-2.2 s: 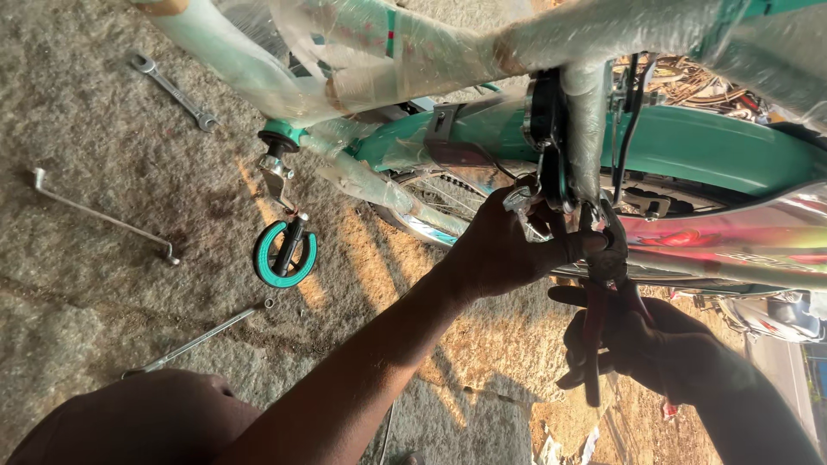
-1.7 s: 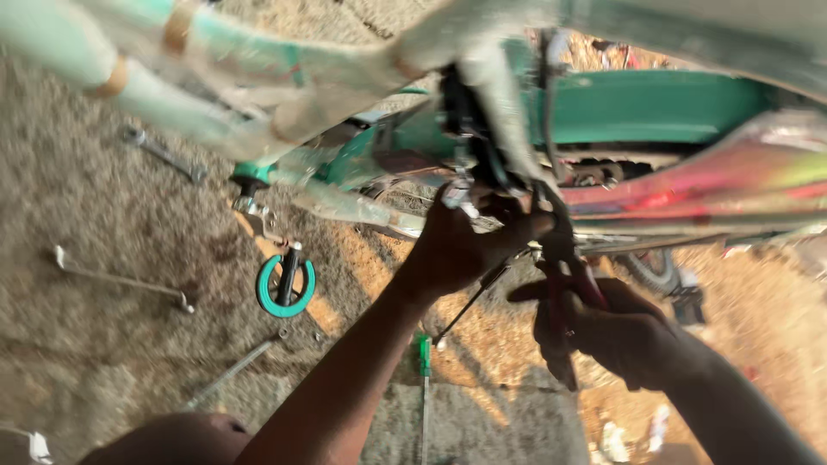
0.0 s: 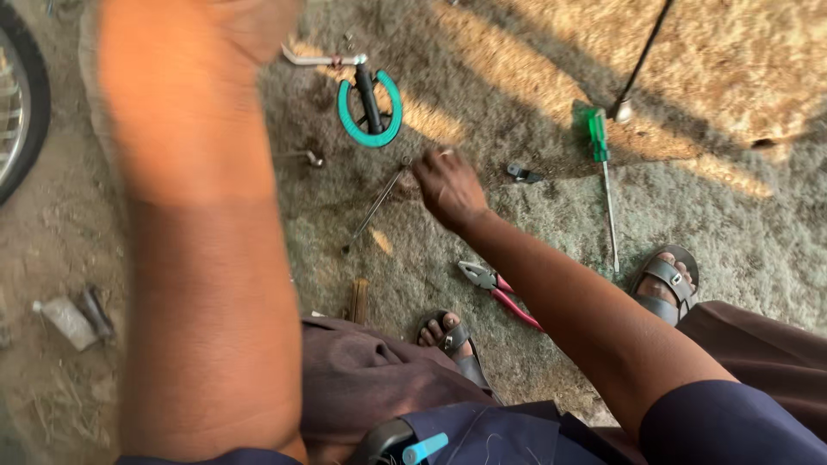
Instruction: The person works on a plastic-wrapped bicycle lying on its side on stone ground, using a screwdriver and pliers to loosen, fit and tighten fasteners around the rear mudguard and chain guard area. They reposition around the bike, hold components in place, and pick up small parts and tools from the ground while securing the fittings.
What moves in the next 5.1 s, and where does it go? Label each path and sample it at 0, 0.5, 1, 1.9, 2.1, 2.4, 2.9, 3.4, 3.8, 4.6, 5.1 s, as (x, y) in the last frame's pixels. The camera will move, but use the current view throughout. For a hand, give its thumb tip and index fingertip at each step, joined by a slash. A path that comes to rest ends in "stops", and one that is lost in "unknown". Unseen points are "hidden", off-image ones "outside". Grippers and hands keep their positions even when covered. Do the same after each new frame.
small metal bolt: hidden hidden hidden (349, 38) (349, 38) (349, 38) (347, 56) (345, 87) outside outside outside
right hand: (419, 175)/(407, 166) (404, 188)/(394, 185) (386, 260)/(382, 249) (440, 26)/(443, 20) (390, 10)/(400, 7) (380, 11)/(392, 8) (438, 35)/(438, 32) (362, 91)/(359, 74) outside outside outside

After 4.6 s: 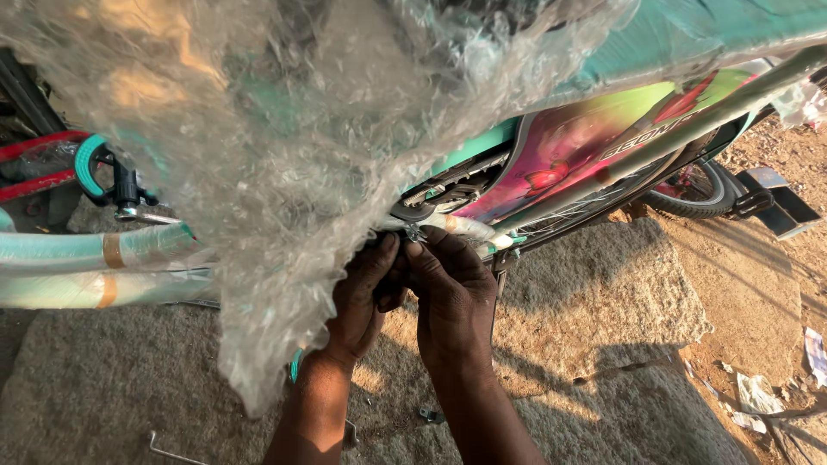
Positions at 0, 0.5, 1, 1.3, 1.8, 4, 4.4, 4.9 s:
small metal bolt: (412, 235) (427, 231) (441, 226) (449, 224) (443, 226) hidden hidden hidden
small metal nut: hidden hidden hidden hidden hidden (459, 437) (460, 424) (450, 354)
left hand: (386, 246)/(393, 257) (357, 307)/(353, 289) (425, 255)/(406, 224) (438, 233)/(424, 206) (446, 227)/(442, 211) (385, 260)/(410, 258) (404, 235)/(405, 238) (412, 238)/(421, 239)
right hand: (417, 249)/(414, 231) (425, 256)/(437, 237) (463, 251)/(463, 245) (467, 226)/(469, 219) (451, 223)/(454, 219) (469, 449)/(472, 437) (455, 416)/(459, 412) (456, 222)/(458, 219)

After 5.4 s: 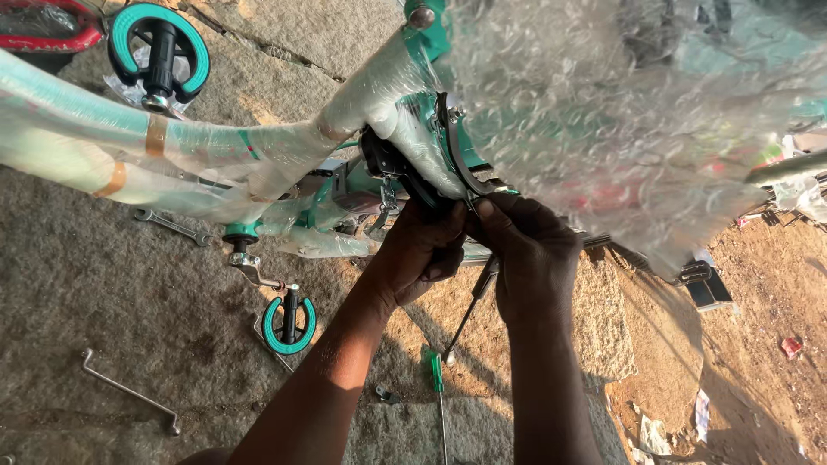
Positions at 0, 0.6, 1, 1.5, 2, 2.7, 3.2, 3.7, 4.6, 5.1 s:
small metal nut: (472, 204) (480, 203) (482, 204) (490, 202) (489, 200) (490, 202) (493, 204) (475, 203) (476, 204) hidden
left hand: (461, 207)/(459, 205) (467, 207)/(470, 204) (469, 208)/(470, 225) (486, 218)/(485, 224) (488, 220)/(491, 223) (485, 221)/(490, 227) (478, 223)/(476, 223) (479, 224)/(475, 227) (466, 219)/(473, 222) (455, 221)/(458, 228)
right hand: (488, 208)/(488, 198) (494, 210)/(504, 196) (496, 208)/(510, 202) (497, 211)/(511, 200) (498, 211)/(517, 197) (496, 215)/(515, 198) (506, 214)/(513, 199) (546, 218)/(531, 196) (491, 217)/(485, 206) (482, 222)/(483, 219)

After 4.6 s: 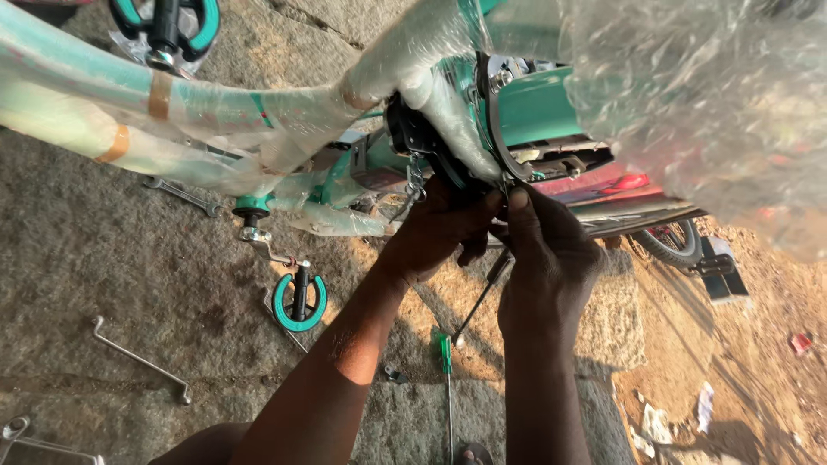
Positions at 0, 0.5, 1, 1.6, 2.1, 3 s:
red-handled pliers: hidden outside outside outside outside (512, 275)
green-handled screwdriver: (448, 390) (448, 390) (448, 390) (444, 362) (445, 392) (445, 392)
small metal nut: (507, 185) hidden hidden (481, 193) hidden hidden
left hand: (493, 200)/(499, 204) (480, 202)/(482, 209) (464, 202)/(454, 227) (478, 207)/(473, 209) (459, 211)/(462, 214) (484, 224)/(489, 178)
right hand: (524, 200)/(516, 187) (514, 205)/(513, 201) (525, 222)/(527, 225) (450, 366)/(440, 370) (355, 463)/(376, 453) (509, 326)/(487, 276)

